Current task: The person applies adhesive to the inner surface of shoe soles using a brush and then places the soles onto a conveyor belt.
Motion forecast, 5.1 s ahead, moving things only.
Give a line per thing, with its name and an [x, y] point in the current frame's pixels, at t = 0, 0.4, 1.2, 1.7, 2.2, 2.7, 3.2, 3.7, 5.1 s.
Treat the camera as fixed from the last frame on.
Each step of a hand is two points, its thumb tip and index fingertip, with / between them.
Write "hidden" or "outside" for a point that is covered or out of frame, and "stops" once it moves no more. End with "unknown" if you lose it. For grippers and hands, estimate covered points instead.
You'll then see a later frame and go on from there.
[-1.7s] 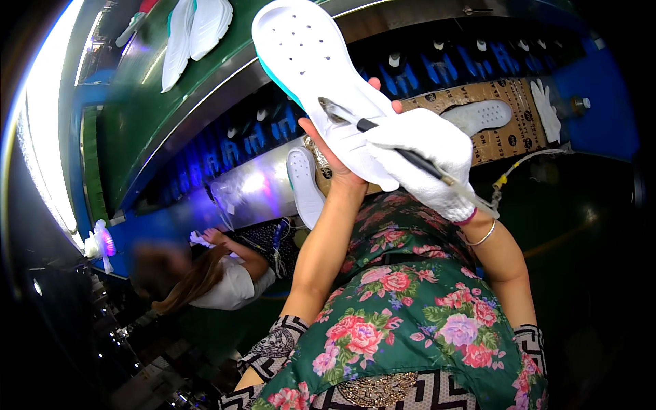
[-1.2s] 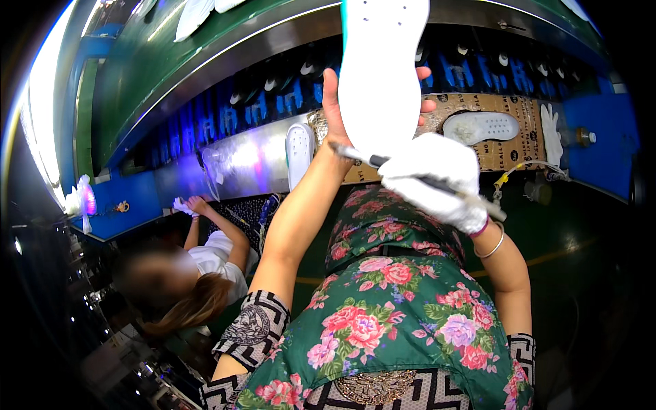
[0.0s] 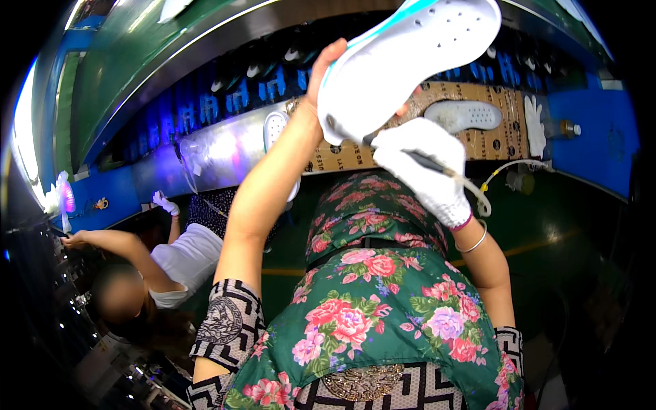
black-handled glue brush with tube: [405, 153] [450, 102] [436, 145] [413, 131] [396, 138] [403, 130] [363, 132] [375, 124] [355, 176]
white shoe sole with teal trim: [402, 59] [397, 120] outside outside outside outside hidden hidden hidden
white shoe sole with teal trim: outside outside outside outside [300, 164] [344, 145] [356, 136] [339, 122] [315, 87]
left hand: [330, 36]/[411, 55] [357, 100]/[415, 107] outside [181, 40]/[166, 30] [230, 91]/[250, 86] [294, 128]/[362, 115] [307, 112]/[386, 101] [289, 112]/[366, 97] [260, 68]/[353, 66]
right hand: [384, 161]/[384, 148] [443, 111]/[443, 97] [436, 144]/[435, 135] [418, 130]/[413, 120] [396, 149]/[392, 130] [389, 135]/[389, 115] [358, 135]/[346, 117] [363, 131]/[359, 117] [356, 183]/[336, 174]

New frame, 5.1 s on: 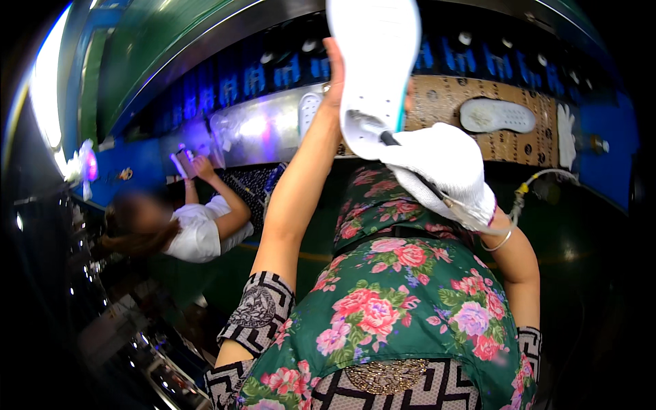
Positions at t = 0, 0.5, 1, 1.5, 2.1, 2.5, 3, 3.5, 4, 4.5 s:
black-handled glue brush with tube: [405, 159] [397, 157] [400, 176] [426, 168] [459, 120] [447, 133] [455, 76] [422, 104] [444, 101] [422, 144]
white shoe sole with teal trim: [373, 67] [405, 78] [413, 108] [413, 98] [421, 119] [411, 92] [410, 95] [409, 69] [378, 56] [401, 30]
left hand: [313, 43]/[406, 53] [378, 32]/[420, 48] [431, 74]/[414, 90] [421, 53]/[423, 79] [407, 92]/[431, 93] [370, 99]/[420, 81] [375, 107]/[425, 93] [371, 91]/[434, 86] [334, 72]/[394, 49] [333, 39]/[437, 40]
right hand: [404, 167]/[388, 154] [401, 174]/[386, 162] [398, 177]/[386, 173] [417, 171]/[412, 160] [455, 128]/[454, 113] [442, 138]/[441, 125] [445, 113]/[452, 64] [418, 117]/[414, 95] [431, 118]/[433, 98] [419, 155]/[415, 144]

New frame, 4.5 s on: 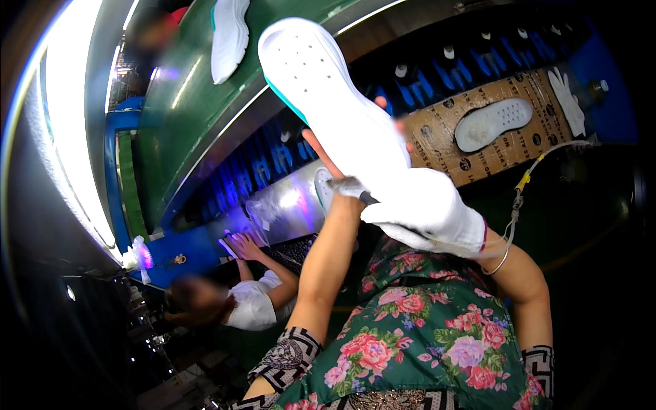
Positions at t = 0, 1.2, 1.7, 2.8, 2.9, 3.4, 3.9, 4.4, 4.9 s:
black-handled glue brush with tube: [384, 208] [407, 204] [400, 203] [483, 174] [482, 171] [460, 185] [448, 165] [380, 184] [380, 160]
white shoe sole with teal trim: [336, 111] [377, 111] [370, 115] [315, 138] [283, 82] outside outside outside hidden
white shoe sole with teal trim: [230, 37] [230, 37] [230, 37] [230, 37] [230, 37] [230, 37] [229, 135] [381, 210] [371, 186]
left hand: [295, 137]/[379, 96] [306, 103]/[399, 89] [317, 112]/[406, 99] [260, 200]/[342, 108] [220, 145]/[299, 45] [264, 43]/[235, 32] [174, 198]/[166, 196] [325, 170]/[363, 153] [320, 186]/[393, 160]
right hand: [387, 217]/[373, 212] [398, 213]/[396, 201] [393, 207]/[389, 196] [489, 176]/[485, 163] [485, 171]/[482, 159] [456, 181]/[453, 174] [455, 165]/[449, 154] [386, 194]/[379, 182] [379, 175]/[369, 155]

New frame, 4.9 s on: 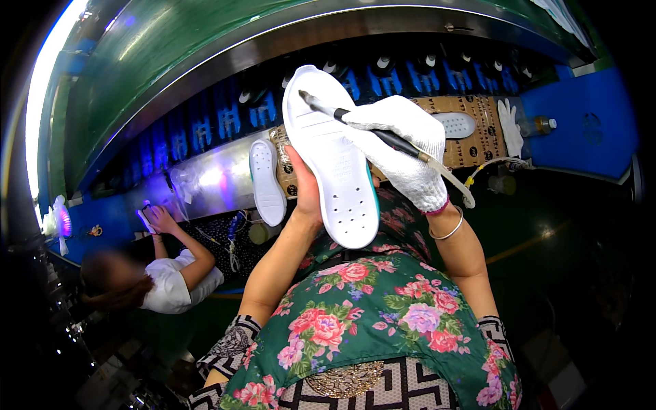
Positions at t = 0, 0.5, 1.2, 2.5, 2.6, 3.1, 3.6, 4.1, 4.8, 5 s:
black-handled glue brush with tube: [364, 126] [367, 130] [354, 150] [334, 197] [333, 198] [334, 208] [347, 201] [392, 131] [373, 170] [364, 151]
white shoe sole with teal trim: [331, 157] [333, 156] [308, 135] [332, 120] [332, 120] [351, 143] [345, 142] [343, 129] [332, 136] [323, 136]
left hand: [275, 150]/[355, 136] [278, 149]/[350, 122] [250, 136]/[312, 107] [276, 89]/[355, 102] [282, 87]/[356, 103] [362, 103]/[359, 122] [369, 113]/[350, 122] [336, 119]/[360, 117] [284, 157]/[342, 125] [283, 156]/[333, 120]
right hand: [358, 141]/[356, 119] [354, 151]/[350, 133] [348, 164]/[339, 150] [333, 211]/[320, 203] [332, 213]/[319, 206] [337, 217]/[325, 211] [344, 209]/[336, 203] [387, 140]/[385, 126] [368, 181]/[362, 162] [360, 163]/[356, 146]

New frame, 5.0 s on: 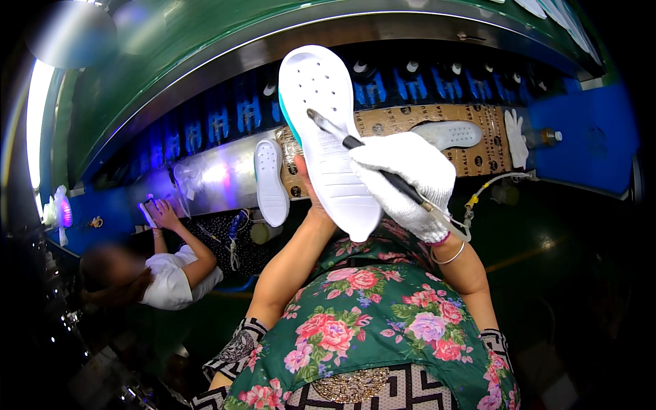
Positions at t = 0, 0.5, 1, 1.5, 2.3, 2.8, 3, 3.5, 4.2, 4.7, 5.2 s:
black-handled glue brush with tube: [371, 159] [348, 143] [350, 120] [334, 165] [349, 185] [341, 200] [347, 198] [351, 186] [389, 130] [379, 173] [351, 210]
white shoe sole with teal trim: [330, 141] [354, 131] [344, 112] [316, 102] [299, 108] [325, 108] [343, 108] [358, 110] [349, 134] [332, 131] [323, 118]
left hand: [288, 158]/[340, 124] [322, 149]/[365, 132] [300, 130]/[351, 104] [266, 128]/[331, 85] [247, 121]/[320, 79] [256, 91]/[353, 85] [270, 81]/[366, 86] [275, 82]/[363, 90] [309, 118]/[362, 119] [282, 123]/[345, 115] [261, 115]/[347, 95]
right hand: [366, 170]/[363, 153] [349, 147]/[346, 132] [350, 133]/[346, 119] [338, 169]/[331, 159] [340, 198]/[335, 186] [341, 210]/[331, 203] [339, 211]/[336, 200] [339, 206]/[335, 196] [385, 133]/[383, 118] [369, 186]/[369, 174] [360, 221]/[338, 218]

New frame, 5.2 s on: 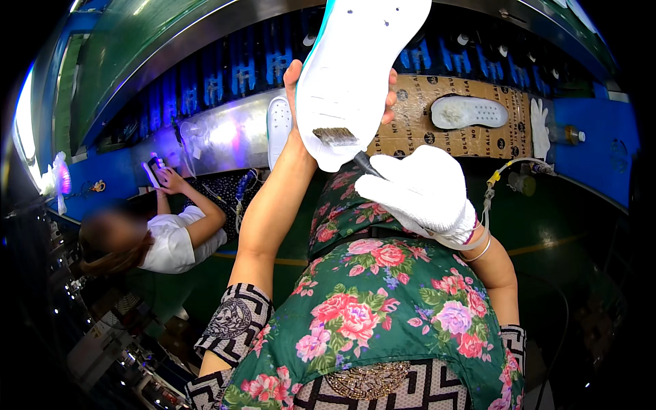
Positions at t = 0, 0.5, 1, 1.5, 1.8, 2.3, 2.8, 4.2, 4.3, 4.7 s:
black-handled glue brush with tube: [379, 174] [387, 180] [390, 168] [386, 164] [385, 160] [465, 132] [467, 159] [460, 158] [461, 156] [470, 161]
white shoe sole with teal trim: [354, 70] [352, 58] [361, 68] [369, 73] [330, 77] [233, 119] outside hidden hidden hidden
left hand: [283, 61]/[382, 49] [278, 52]/[388, 49] [288, 47]/[388, 51] [321, 52]/[390, 58] [307, 52]/[383, 49] [248, 105]/[338, 52] outside unknown
right hand: [387, 188]/[365, 181] [376, 193]/[373, 177] [383, 185]/[375, 172] [379, 180]/[377, 168] [380, 173]/[380, 162] [483, 137]/[477, 126] [475, 159]/[475, 150] [461, 153]/[457, 146] [461, 150]/[456, 142] [474, 158]/[470, 148]

